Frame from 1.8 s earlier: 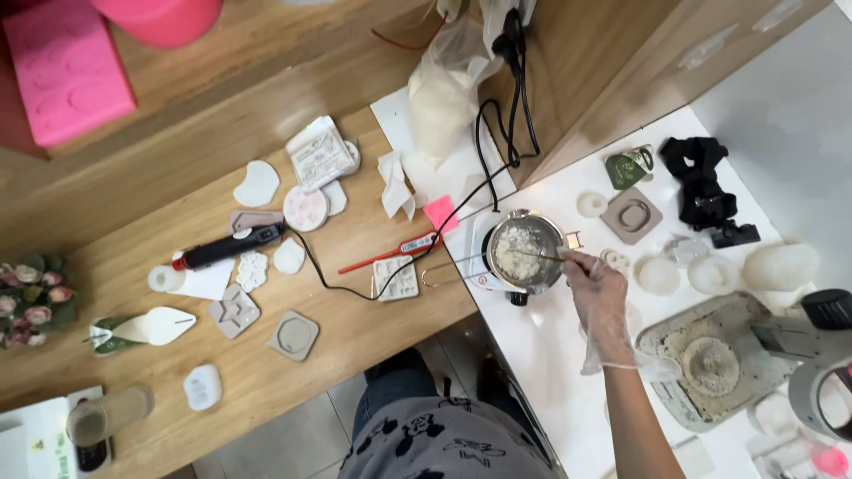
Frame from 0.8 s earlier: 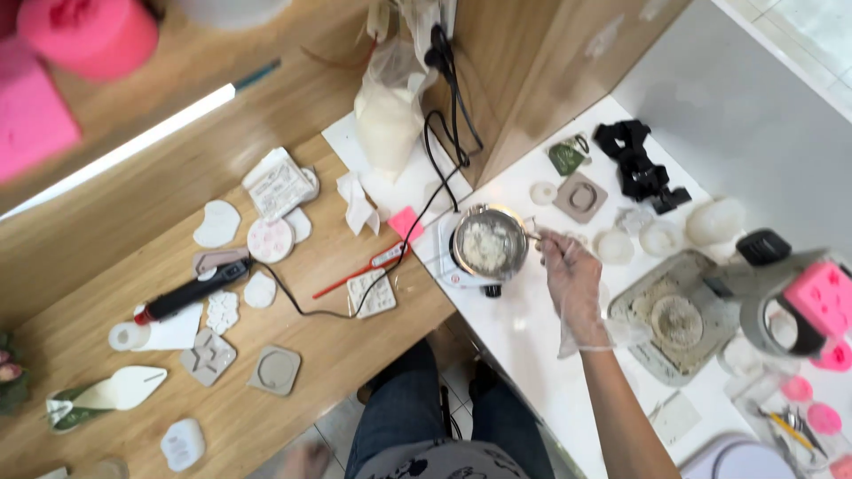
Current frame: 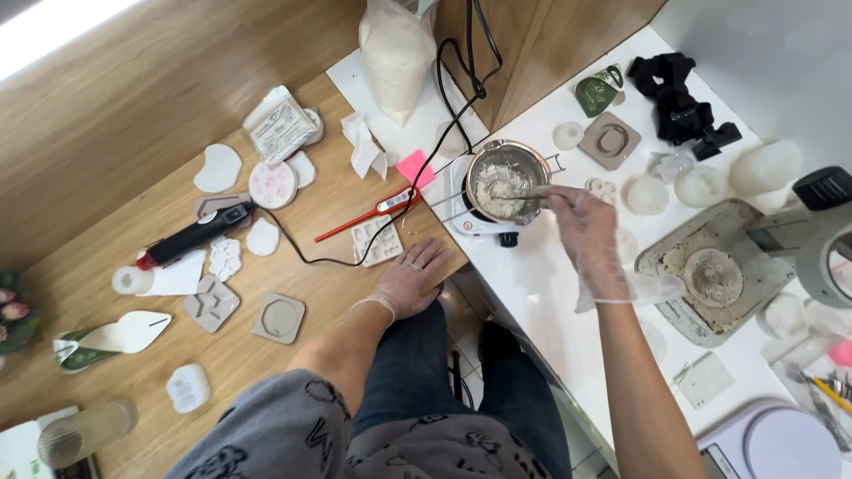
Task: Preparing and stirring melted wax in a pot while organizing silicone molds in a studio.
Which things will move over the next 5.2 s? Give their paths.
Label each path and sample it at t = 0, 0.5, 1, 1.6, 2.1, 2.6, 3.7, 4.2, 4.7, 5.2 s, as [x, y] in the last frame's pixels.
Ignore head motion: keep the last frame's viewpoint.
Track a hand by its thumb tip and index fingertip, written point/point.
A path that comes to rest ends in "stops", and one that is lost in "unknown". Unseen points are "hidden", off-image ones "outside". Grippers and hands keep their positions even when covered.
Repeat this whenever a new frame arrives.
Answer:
thin metal stirring spoon: [519, 197] [535, 179] [536, 173] [535, 180] [514, 176] [512, 201] [512, 188] [531, 192] [534, 196] [538, 199]
left hand: [435, 295]/[449, 254] [435, 300]/[449, 258] [434, 298]/[449, 257] [419, 260]/[406, 243] [456, 216]/[456, 184] [449, 203]/[454, 176] [453, 202]/[456, 180] [450, 203]/[453, 181] [452, 208]/[452, 183] [451, 212]/[449, 187]
right hand: [545, 198]/[539, 188] [558, 188]/[547, 180] [562, 185]/[550, 176] [556, 187]/[548, 178] [534, 175]/[521, 166] [526, 201]/[519, 192] [529, 201]/[519, 195] [548, 197]/[544, 200] [552, 192]/[554, 199] [556, 208]/[549, 204]

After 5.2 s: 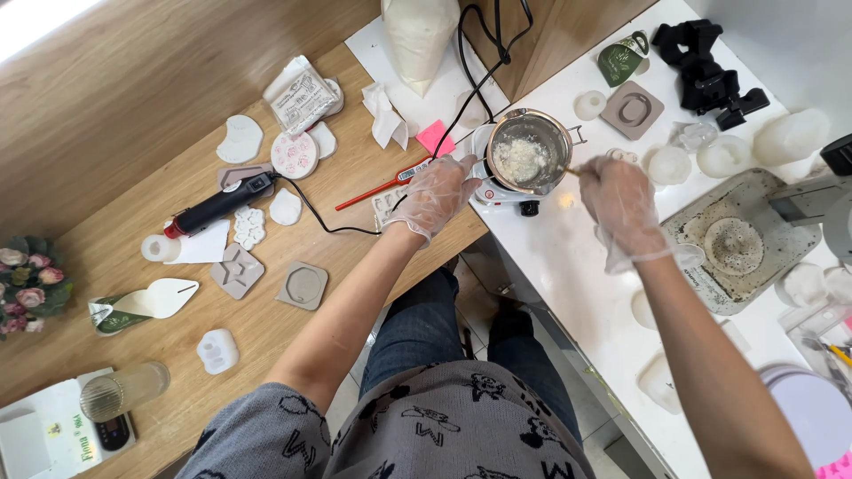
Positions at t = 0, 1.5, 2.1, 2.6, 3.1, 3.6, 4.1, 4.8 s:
thin metal stirring spoon: [566, 170] [543, 151] [542, 163] [550, 163] [547, 161] [550, 158] [547, 163] [532, 154]
left hand: [477, 183]/[474, 158] [477, 187]/[473, 163] [477, 256]/[484, 233] [453, 274]/[466, 231] [451, 274]/[465, 231] [448, 222]/[433, 194] [425, 166]/[440, 174] [429, 168]/[442, 176]
right hand: [585, 179]/[577, 176] [561, 154]/[555, 155] [560, 160]/[552, 159] [566, 169]/[557, 170] [567, 168]/[558, 169] [564, 165]/[555, 164] [566, 156]/[558, 156] [553, 161]/[542, 157]

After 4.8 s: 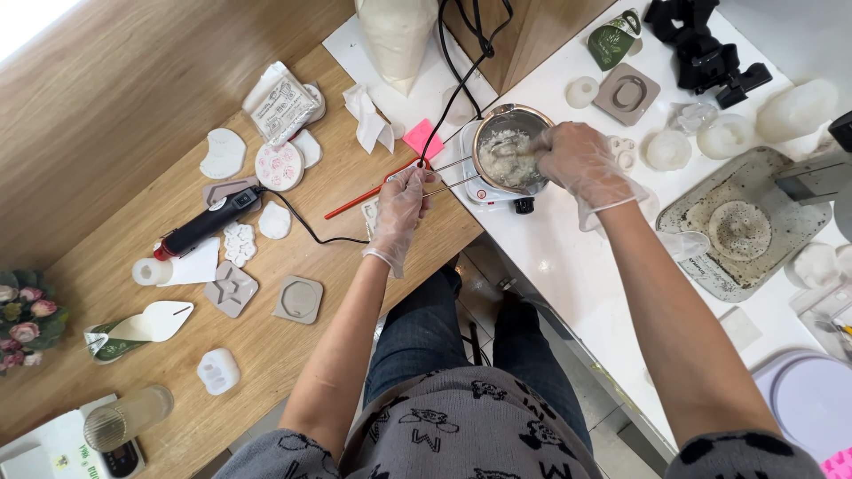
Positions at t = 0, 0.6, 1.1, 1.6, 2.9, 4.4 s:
thin metal stirring spoon: [524, 149] [545, 153] [540, 176] [545, 158] [547, 170] [554, 170]
left hand: [419, 170]/[434, 177] [454, 237]/[439, 211] [451, 275]/[457, 232] stops
right hand: [547, 155]/[536, 151] [550, 151]/[549, 150] [559, 177]/[551, 176] [576, 165]/[565, 164] [562, 176]/[547, 171] [572, 175]/[564, 167]

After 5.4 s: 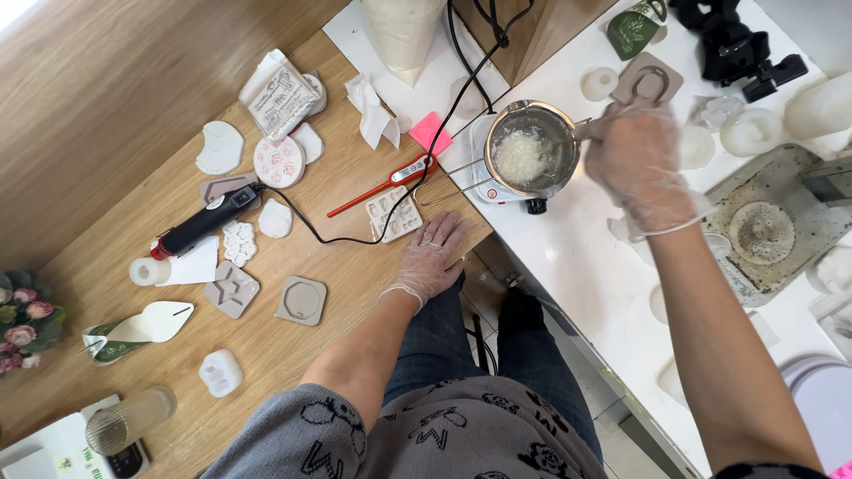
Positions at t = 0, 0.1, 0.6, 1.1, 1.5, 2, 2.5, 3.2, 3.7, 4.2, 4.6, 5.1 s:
thin metal stirring spoon: [578, 133] [573, 139] [564, 122] [551, 117] [547, 135] [550, 124] [553, 116] [528, 144] [523, 145] [522, 149] [527, 152] [525, 143]
right hand: [596, 143]/[578, 143] [598, 144]/[581, 142] [572, 110]/[575, 122] [565, 119]/[562, 119] [572, 137]/[560, 136] [569, 131]/[553, 124] [560, 127]/[552, 120] [550, 138]/[532, 138] [543, 136]/[533, 137] [541, 141]/[521, 147] [552, 133]/[535, 146] [530, 139]/[528, 122]

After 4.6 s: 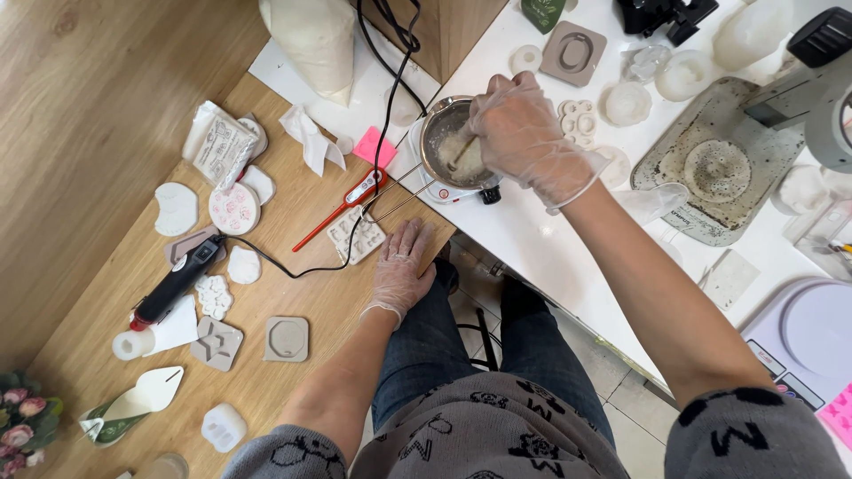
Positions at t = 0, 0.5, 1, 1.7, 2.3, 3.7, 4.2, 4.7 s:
thin metal stirring spoon: [465, 149] [457, 142] [474, 136] [474, 153] [478, 151] [485, 150] [492, 143] [485, 119]
right hand: [483, 127]/[471, 142] [461, 137]/[456, 121] [481, 125]/[478, 125] [484, 140]/[477, 132] [482, 137]/[476, 131] [484, 126]/[482, 126] [491, 120]/[493, 118] [506, 122]/[496, 120]

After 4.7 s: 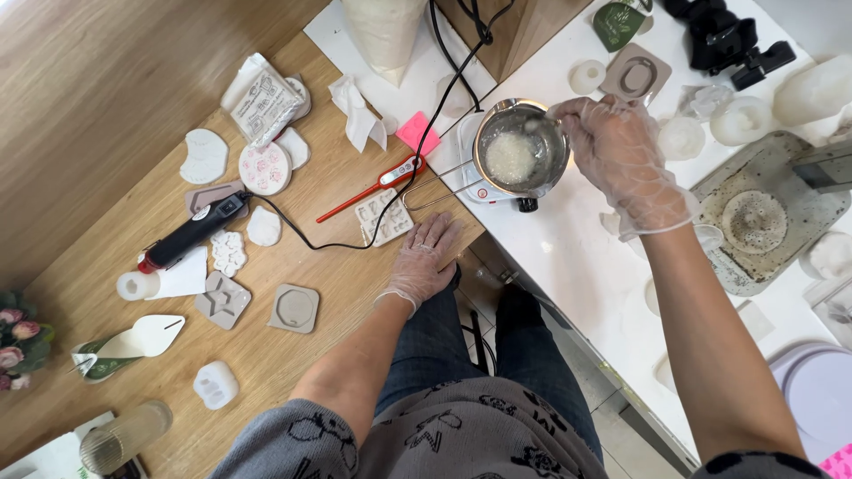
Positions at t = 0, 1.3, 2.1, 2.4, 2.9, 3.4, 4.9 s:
thin metal stirring spoon: [543, 121] [511, 136] [510, 138] [525, 130] [527, 130] [536, 137] [527, 166]
right hand: [565, 128]/[554, 125] [537, 135]/[526, 131] [537, 137]/[526, 134] [542, 134]/[532, 130] [546, 135]/[538, 130] [553, 145]/[544, 140] [553, 175]/[547, 170]

